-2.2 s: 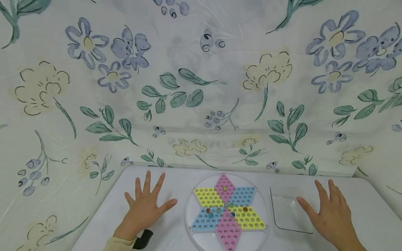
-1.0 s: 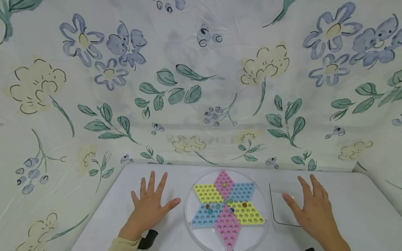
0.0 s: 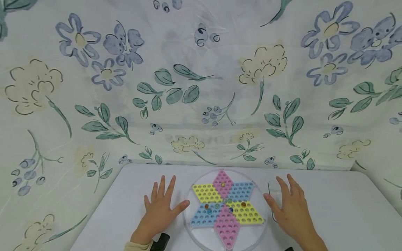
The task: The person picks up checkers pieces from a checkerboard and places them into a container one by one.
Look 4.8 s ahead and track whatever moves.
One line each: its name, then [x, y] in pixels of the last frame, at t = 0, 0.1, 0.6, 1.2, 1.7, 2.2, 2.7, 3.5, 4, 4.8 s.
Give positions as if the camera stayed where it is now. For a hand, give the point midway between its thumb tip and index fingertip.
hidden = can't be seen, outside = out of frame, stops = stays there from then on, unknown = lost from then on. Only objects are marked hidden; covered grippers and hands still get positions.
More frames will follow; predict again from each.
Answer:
red glass marble: [244, 204] [244, 204] [244, 204] [244, 204] [244, 204] hidden hidden [244, 203] [243, 202] [246, 196]
left hand: [171, 186] [173, 187] [180, 191] [187, 197] [188, 202] [187, 208] unknown
right hand: [260, 185] [257, 185] [246, 184] [235, 185] [228, 190] [229, 197] [232, 199] [234, 203] [232, 202] [233, 196]

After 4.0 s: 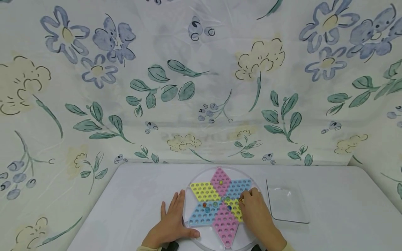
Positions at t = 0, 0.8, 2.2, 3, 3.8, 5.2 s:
red glass marble: [241, 200] [244, 194] [260, 185] [267, 184] [272, 186] hidden
right hand: [230, 200] [231, 195] [247, 185] [255, 183] [260, 185] [251, 185]

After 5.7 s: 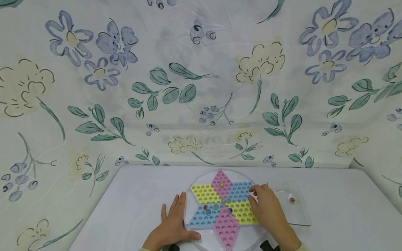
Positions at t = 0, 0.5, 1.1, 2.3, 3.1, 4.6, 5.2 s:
dark blue glass marble: [231, 210] [231, 210] [231, 210] [230, 210] [231, 210] [238, 202] [245, 196]
right hand: [238, 193] [227, 199] [219, 207] [218, 211] [218, 210] [225, 202] [232, 197]

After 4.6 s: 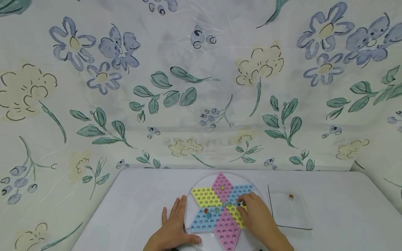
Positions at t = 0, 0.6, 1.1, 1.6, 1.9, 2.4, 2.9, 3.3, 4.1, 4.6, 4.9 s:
dark blue glass marble: [239, 204] [246, 199] [252, 195] [258, 192] [263, 190] [268, 189] [271, 189] [273, 190] [285, 195] [292, 198] [292, 198]
right hand: [226, 204] [232, 200] [238, 195] [245, 191] [250, 190] [256, 189] [259, 189] [261, 190] [255, 190] [249, 191] [246, 191]

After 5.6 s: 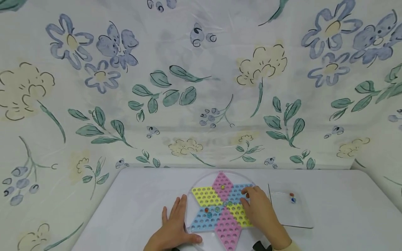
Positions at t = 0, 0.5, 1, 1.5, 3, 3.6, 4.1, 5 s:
pale green glass marble: [230, 204] [230, 204] [230, 203] [230, 203] [231, 204] [231, 201] [233, 198] [246, 192]
right hand: [230, 196] [221, 197] [217, 199] [216, 202] [218, 203] [219, 201] [222, 198] [234, 193]

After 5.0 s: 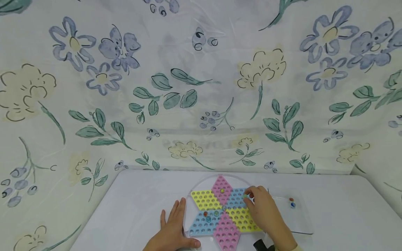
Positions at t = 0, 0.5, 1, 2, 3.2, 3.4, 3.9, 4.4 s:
pale green glass marble: [246, 196] [253, 192] [260, 190] [271, 190] [292, 211] [296, 215] stops
right hand: [233, 196] [241, 192] [248, 189] [259, 188] [247, 191] [242, 192] [228, 198] [220, 201]

